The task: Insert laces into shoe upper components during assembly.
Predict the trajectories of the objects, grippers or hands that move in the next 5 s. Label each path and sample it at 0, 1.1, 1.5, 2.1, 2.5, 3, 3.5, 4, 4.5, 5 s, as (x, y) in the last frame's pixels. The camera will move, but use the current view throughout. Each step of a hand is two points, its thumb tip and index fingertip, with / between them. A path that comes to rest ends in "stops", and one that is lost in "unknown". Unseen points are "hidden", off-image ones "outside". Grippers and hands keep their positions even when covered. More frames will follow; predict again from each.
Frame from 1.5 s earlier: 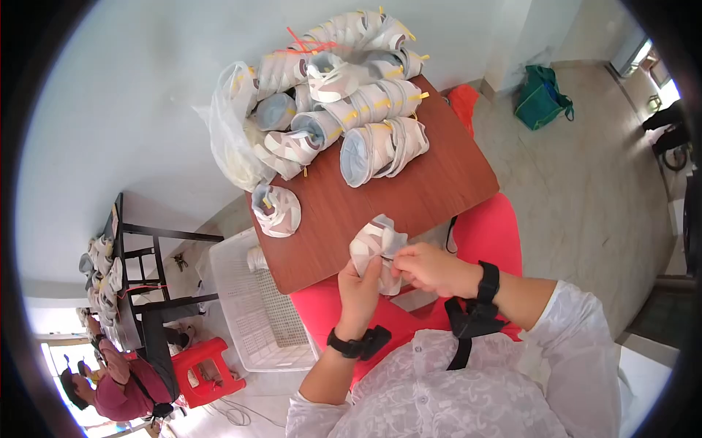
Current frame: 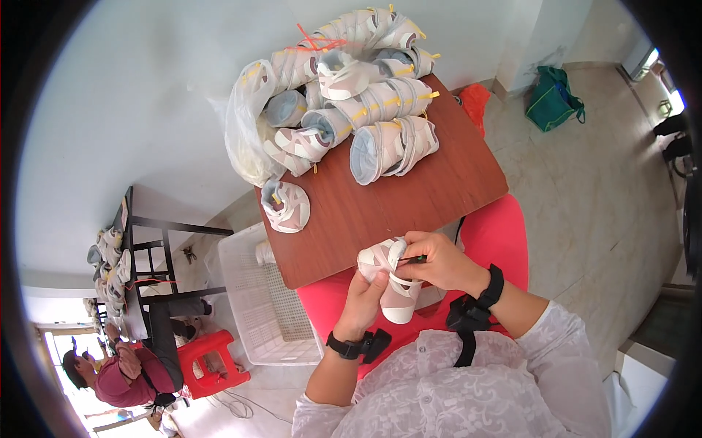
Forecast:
white and pink laced shoe upper: (389, 274) (388, 267) (387, 266) (388, 267) (391, 268) (383, 264) (380, 274) (385, 274) (374, 265) (381, 265)
green-handled lacing awl: (416, 260) (421, 253) (414, 259) (419, 261) (414, 262) (429, 266) (416, 275) (413, 266) (440, 276) (441, 275)
left hand: (382, 270)/(386, 250) (383, 272)/(391, 260) (382, 270)/(388, 257) (383, 269)/(386, 253) (387, 274)/(396, 263) (380, 273)/(384, 258) (373, 285)/(377, 264) (382, 282)/(387, 264) (365, 275)/(366, 257) (366, 276)/(376, 259)
right hand: (400, 274)/(395, 261) (407, 264)/(404, 250) (402, 268)/(400, 260) (403, 269)/(401, 261) (408, 269)/(411, 259) (414, 260)/(412, 252) (401, 275)/(395, 263) (401, 278)/(405, 270) (415, 283)/(413, 264) (423, 279)/(428, 272)

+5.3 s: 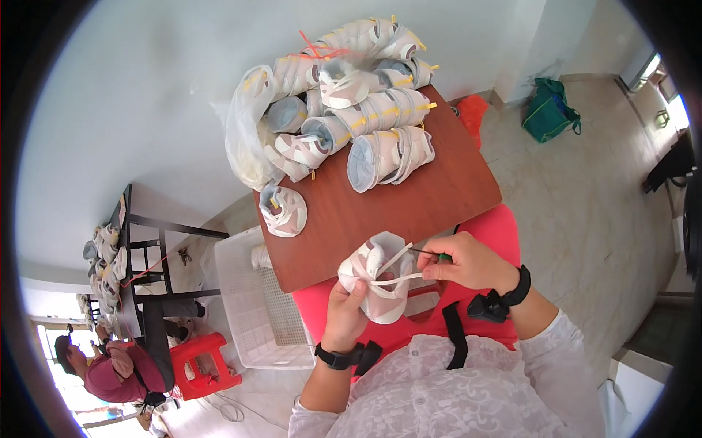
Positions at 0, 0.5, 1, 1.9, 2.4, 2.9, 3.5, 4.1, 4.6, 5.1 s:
white and pink laced shoe upper: (376, 274) (383, 276) (383, 278) (376, 269) (375, 267) (386, 273) (383, 268) (377, 265) (383, 269) (391, 268)
green-handled lacing awl: (437, 255) (429, 267) (408, 272) (430, 254) (420, 265) (412, 265) (403, 263) (440, 268) (439, 272) (440, 274)
left hand: (362, 279)/(370, 261) (369, 282)/(376, 263) (380, 283)/(384, 266) (368, 271)/(369, 258) (367, 270)/(367, 256) (380, 278)/(387, 264) (385, 275)/(387, 260) (372, 275)/(368, 256) (389, 284)/(382, 263) (406, 292)/(395, 272)
right hand: (429, 270)/(430, 264) (414, 270)/(412, 257) (402, 283)/(401, 276) (412, 258)/(416, 264) (404, 277)/(404, 267) (401, 280)/(402, 272) (400, 271)/(406, 264) (421, 283)/(424, 279) (418, 282)/(420, 281) (414, 284)/(419, 282)

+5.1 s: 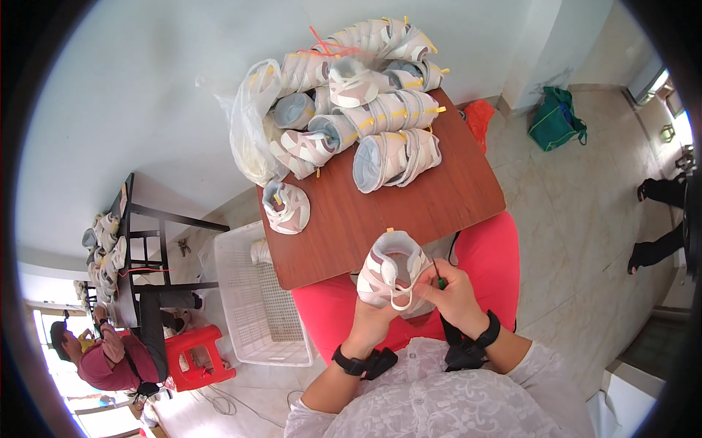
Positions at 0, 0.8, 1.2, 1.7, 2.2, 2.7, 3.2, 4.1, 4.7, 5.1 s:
white and pink laced shoe upper: (392, 270) (389, 272) (390, 275) (386, 274) (389, 278) (385, 277) (387, 279) (364, 270) stops
green-handled lacing awl: (440, 279) (439, 282) (428, 285) (432, 285) (436, 282) (440, 282) (437, 281) (408, 289) (403, 285) (399, 284)
left hand: (405, 295)/(395, 275) (405, 292)/(396, 266) (412, 296)/(405, 270) (406, 294)/(397, 268) (416, 302)/(405, 273) (406, 299)/(394, 269) (411, 298)/(402, 272) (383, 286)/(365, 259) (385, 285)/(362, 262) (387, 285)/(367, 265)
right hand: (414, 288)/(419, 287) (423, 286)/(430, 277) (416, 288)/(420, 280) (418, 292)/(417, 284) (420, 298)/(422, 290) (421, 294)/(423, 281) (421, 294)/(426, 285) (416, 296)/(415, 290) (416, 293)/(414, 287) (415, 298)/(414, 295)

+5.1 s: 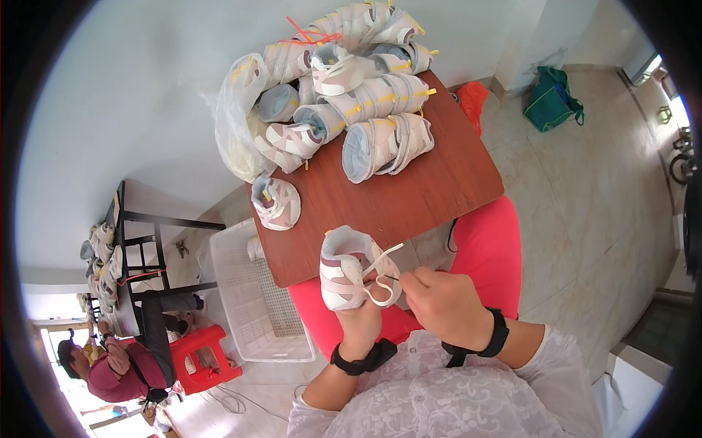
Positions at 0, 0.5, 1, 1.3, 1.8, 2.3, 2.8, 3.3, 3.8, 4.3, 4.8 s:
white and pink laced shoe upper: (354, 269) (357, 264) (360, 254) (367, 248) (372, 235) (379, 240) (384, 245) (358, 236) (383, 268) (385, 257) (373, 271)
green-handled lacing awl: (395, 278) (390, 273) hidden hidden hidden hidden hidden hidden hidden hidden (422, 262)
left hand: (382, 280)/(361, 260) (379, 279)/(372, 262) (383, 269)/(377, 252) (384, 262)/(382, 253) (392, 251)/(387, 238) (390, 256)/(390, 247) (392, 262)/(391, 251) (379, 251)/(372, 233) (408, 293)/(395, 245) (399, 279)/(351, 247) (387, 278)/(345, 259)
right hand: (413, 293)/(411, 289) (402, 285)/(404, 283) (394, 272)/(393, 272) (394, 265)/(388, 250) (409, 257)/(408, 251) (395, 260)/(403, 255) (399, 258)/(399, 248) (415, 265)/(415, 255) (419, 269)/(414, 255) (417, 273)/(424, 269) (407, 269)/(406, 263)

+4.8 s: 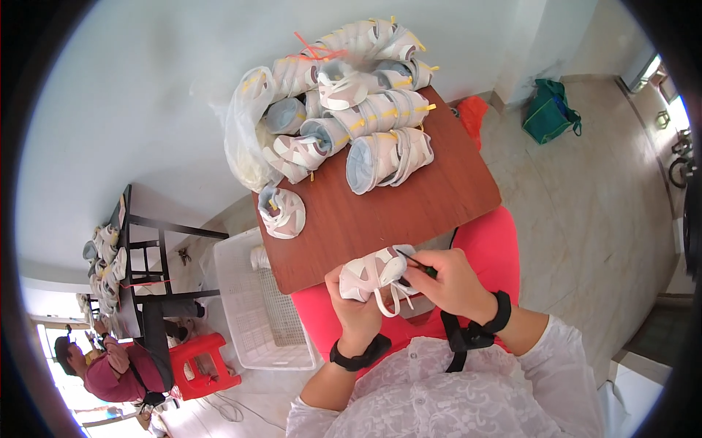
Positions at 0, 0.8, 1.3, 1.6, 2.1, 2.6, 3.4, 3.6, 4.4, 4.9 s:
white and pink laced shoe upper: (376, 276) (401, 278) (396, 283) (399, 281) (391, 278) (391, 274) (383, 270) (382, 272) (398, 277) (394, 276)
green-handled lacing awl: (422, 267) (429, 255) (422, 270) (422, 272) (428, 259) (426, 264) (446, 261) (442, 262) (413, 266) (416, 268)
left hand: (389, 283)/(349, 265) (406, 298)/(383, 269) (397, 296)/(375, 274) (404, 295)/(384, 272) (395, 294)/(371, 268) (390, 296)/(372, 267) (382, 284)/(380, 260) (382, 286)/(377, 260) (407, 292)/(406, 269) (399, 293)/(404, 268)
right hand: (409, 273)/(407, 268) (419, 260)/(422, 258) (405, 282)/(404, 279) (404, 282)/(402, 283) (412, 264)/(412, 268) (421, 282)/(413, 271) (425, 270)/(427, 262) (423, 272)/(426, 262) (417, 273)/(418, 266) (409, 273)/(412, 266)

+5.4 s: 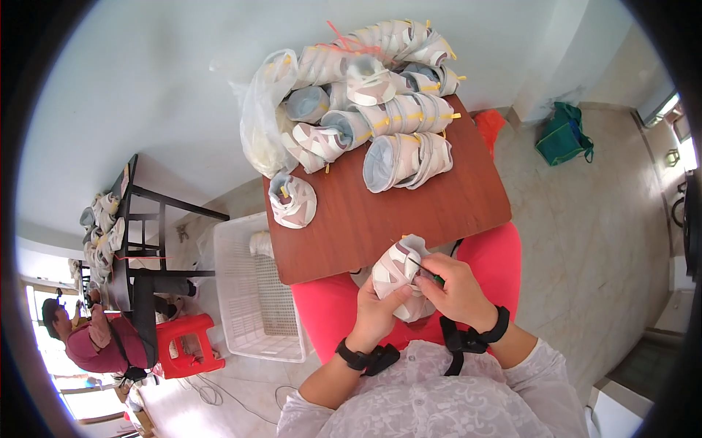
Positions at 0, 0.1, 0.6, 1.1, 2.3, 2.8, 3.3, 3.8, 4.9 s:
green-handled lacing awl: (432, 276) (433, 277) (436, 276) (440, 268) (437, 274) (435, 275) (430, 270) (428, 293) (432, 279)
left hand: (409, 289)/(402, 265) (406, 287)/(400, 264) (395, 280)/(396, 264) (392, 279)/(394, 262) (413, 313)/(401, 268) (419, 300)/(409, 286) (425, 303)/(416, 291) (392, 286)/(400, 273) (399, 284)/(401, 269)
right hand: (423, 281)/(419, 267) (422, 283)/(418, 270) (420, 279)/(422, 277) (424, 272)/(423, 261) (423, 285)/(425, 285) (423, 284)/(425, 285) (423, 271)/(426, 274) (422, 300)/(424, 294) (419, 286)/(422, 280)

